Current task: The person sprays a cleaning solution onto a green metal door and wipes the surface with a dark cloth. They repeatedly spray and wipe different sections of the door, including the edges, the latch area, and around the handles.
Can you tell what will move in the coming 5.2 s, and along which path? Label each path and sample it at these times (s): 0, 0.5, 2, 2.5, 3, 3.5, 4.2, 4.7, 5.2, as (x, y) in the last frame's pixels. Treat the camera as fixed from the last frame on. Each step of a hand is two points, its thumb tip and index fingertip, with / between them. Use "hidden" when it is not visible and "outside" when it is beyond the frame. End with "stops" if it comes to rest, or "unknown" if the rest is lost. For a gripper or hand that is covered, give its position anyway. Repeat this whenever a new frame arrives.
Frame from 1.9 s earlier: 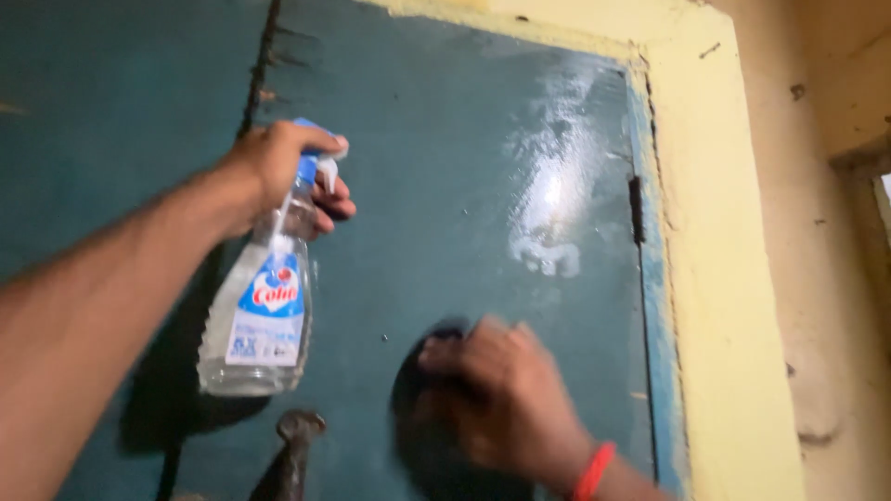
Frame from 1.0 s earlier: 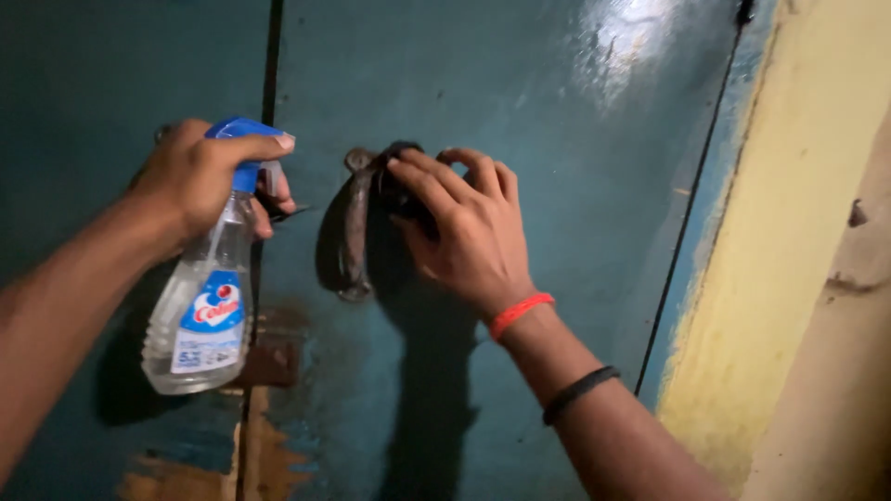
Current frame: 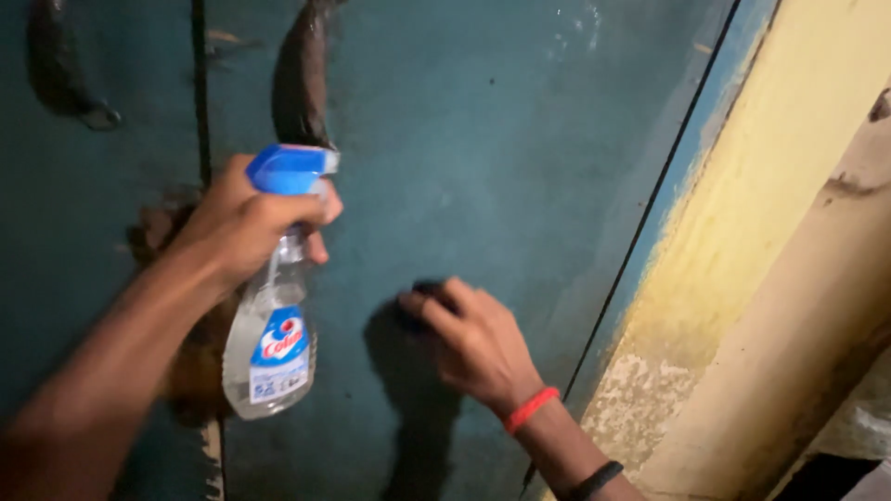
clear spray bottle with blue nozzle: (277, 309) (142, 435) outside outside outside outside outside outside outside
dark cloth: (429, 305) (240, 383) (240, 373) (330, 345) (460, 407) (432, 484) (452, 492) (407, 413) outside
left hand: (323, 211)/(331, 209) (167, 323)/(185, 318) (150, 407)/(158, 409) (208, 428)/(199, 425) (297, 418)/(287, 405) (339, 455)/(319, 430) outside outside outside
right hand: (439, 334)/(404, 300) (251, 414)/(223, 367) (228, 390)/(236, 359) (311, 360)/(328, 342) (450, 415)/(458, 385) (419, 491)/(416, 456) outside/(443, 471) (393, 419)/(400, 387) outside

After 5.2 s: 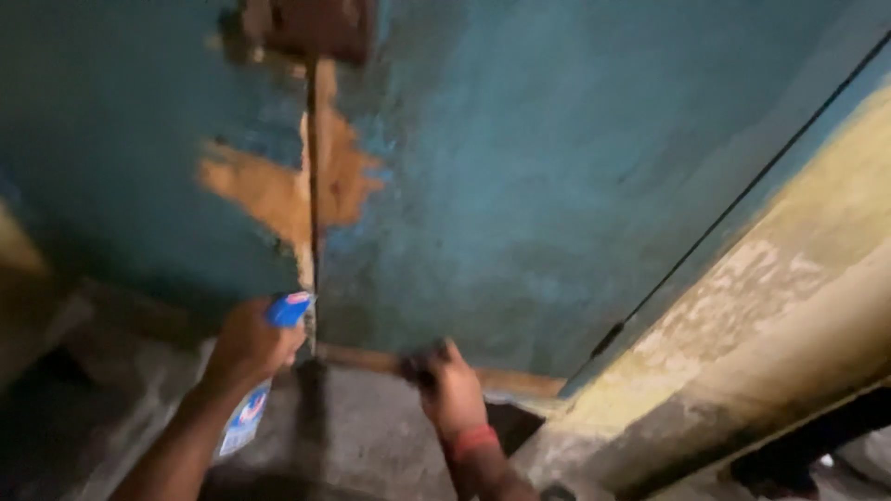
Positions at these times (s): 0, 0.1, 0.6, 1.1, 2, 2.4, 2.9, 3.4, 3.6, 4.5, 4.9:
clear spray bottle with blue nozzle: (255, 395) (256, 391) (287, 355) (270, 334) (317, 239) outside hidden hidden hidden hidden outside
dark cloth: (423, 367) (465, 375) (453, 342) (593, 346) (465, 203) outside hidden hidden hidden hidden hidden
left hand: (304, 326)/(296, 327) (301, 322)/(295, 323) (306, 286)/(307, 297) (282, 272)/(294, 256) (338, 173)/(354, 174) outside unknown
right hand: (420, 371)/(414, 356) (461, 389)/(454, 364) (446, 359)/(451, 333) (580, 357)/(598, 340) (477, 233)/(472, 194) unknown

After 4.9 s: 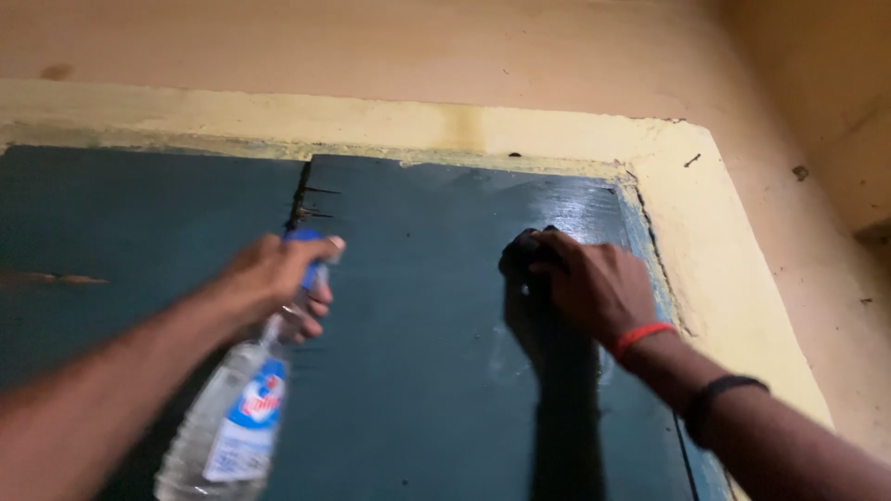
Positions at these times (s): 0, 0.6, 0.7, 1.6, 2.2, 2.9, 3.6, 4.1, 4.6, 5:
clear spray bottle with blue nozzle: (248, 385) (268, 390) (268, 390) (270, 387) (271, 381) (265, 387) (265, 385) (267, 388) (267, 389) (265, 374)
dark cloth: (532, 256) (400, 451) (466, 328) (495, 268) (505, 285) (456, 322) (463, 307) (504, 258) (448, 303) outside
left hand: (338, 243)/(321, 293) (354, 265)/(339, 309) (357, 264)/(343, 308) (353, 255)/(341, 305) (349, 253)/(340, 296) (350, 257)/(338, 307) (349, 253)/(337, 298) (349, 258)/(340, 299) (351, 257)/(339, 293) (353, 256)/(339, 301)
right hand: (542, 261)/(540, 232) (420, 479)/(394, 452) (492, 349)/(462, 332) (497, 281)/(480, 254) (522, 284)/(491, 267) (514, 370)/(435, 344) (480, 309)/(449, 294) (499, 276)/(489, 249) (432, 308)/(423, 279) outside

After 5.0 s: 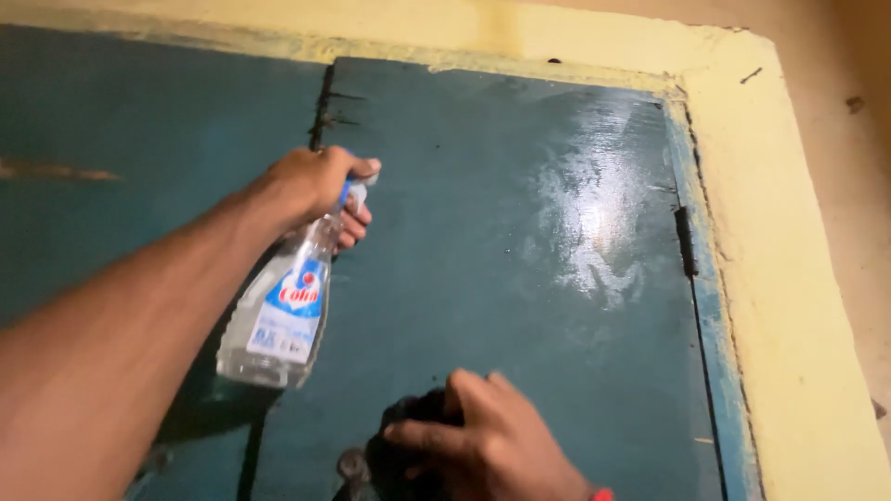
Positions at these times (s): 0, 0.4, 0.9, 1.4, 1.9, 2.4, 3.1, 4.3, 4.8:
clear spray bottle with blue nozzle: (291, 285) (294, 293) (314, 319) (340, 334) (332, 328) (342, 331) (340, 336) (220, 369) outside
dark cloth: (425, 424) (515, 276) (511, 290) (450, 417) (468, 227) (612, 184) (653, 168) (460, 315) (499, 308)
left hand: (375, 168)/(361, 215) (370, 188)/(364, 208) (388, 208)/(393, 218) (379, 230)/(394, 239) (379, 218)/(394, 230) (385, 219)/(400, 230) (383, 223)/(401, 235) (338, 238)/(339, 261) (46, 203)/(51, 237)
right hand: (423, 462)/(393, 430) (502, 293)/(496, 253) (496, 302)/(496, 260) (433, 418)/(401, 406) (487, 238)/(461, 206) (618, 188)/(618, 164) (660, 176)/(671, 155) (469, 350)/(458, 296) (496, 323)/(511, 288)

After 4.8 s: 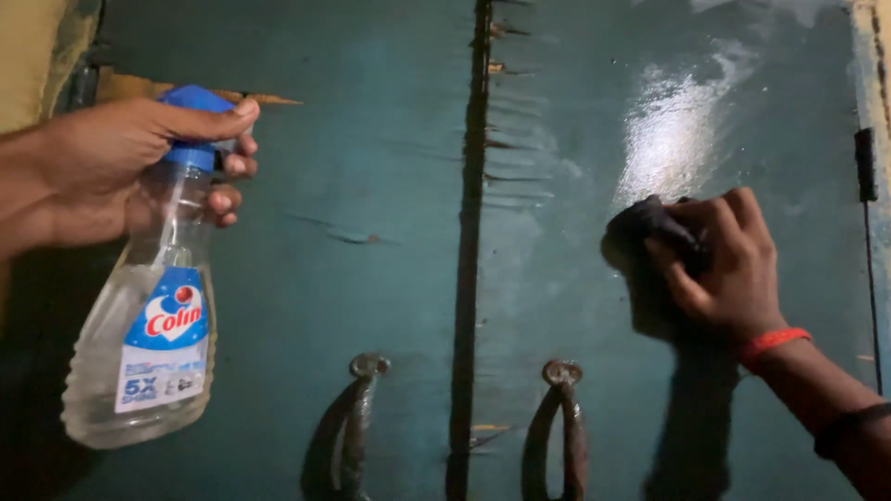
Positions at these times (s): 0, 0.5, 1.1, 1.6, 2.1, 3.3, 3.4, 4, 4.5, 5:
clear spray bottle with blue nozzle: (160, 289) (244, 308) (126, 312) outside (63, 406) (109, 425) (102, 419) outside outside outside
dark cloth: (660, 234) (668, 240) (545, 209) (359, 264) (365, 265) (200, 487) outside (284, 470) (274, 475) outside
left hand: (244, 119)/(244, 155) (287, 157)/(297, 184) (161, 100)/(192, 175) (118, 231)/(127, 313) (173, 265)/(138, 339) (146, 267)/(186, 322) (143, 270)/(182, 326) (164, 353)/(176, 372) outside outside
right hand: (658, 249)/(674, 214) (668, 249)/(690, 224) (535, 229)/(548, 195) (362, 300)/(331, 252) (356, 316)/(345, 252) outside/(174, 491) outside outside/(262, 467) (318, 479)/(256, 447) outside

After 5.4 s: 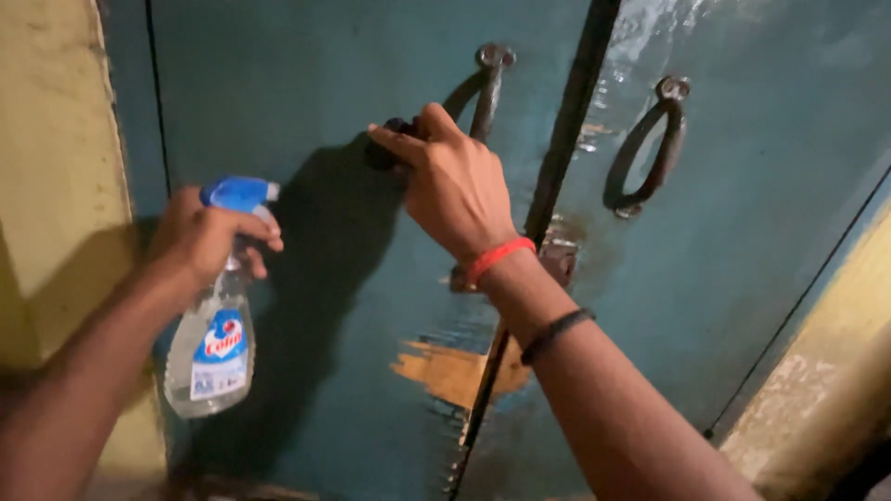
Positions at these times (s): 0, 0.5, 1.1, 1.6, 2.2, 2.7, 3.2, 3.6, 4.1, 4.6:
clear spray bottle with blue nozzle: (217, 315) (222, 334) (208, 335) (223, 379) (195, 346) (145, 103) outside outside outside outside
dark cloth: (395, 145) (397, 121) (329, 283) (341, 353) (350, 370) outside outside outside outside outside
left hand: (259, 225)/(272, 220) (266, 249)/(279, 237) (257, 249)/(267, 246) (273, 294)/(281, 298) (259, 258)/(265, 266) outside outside outside outside outside
right hand: (410, 169)/(380, 136) (408, 159)/(381, 133) (351, 295)/(342, 268) (348, 355)/(350, 338) (362, 391)/(349, 377) outside outside outside outside outside

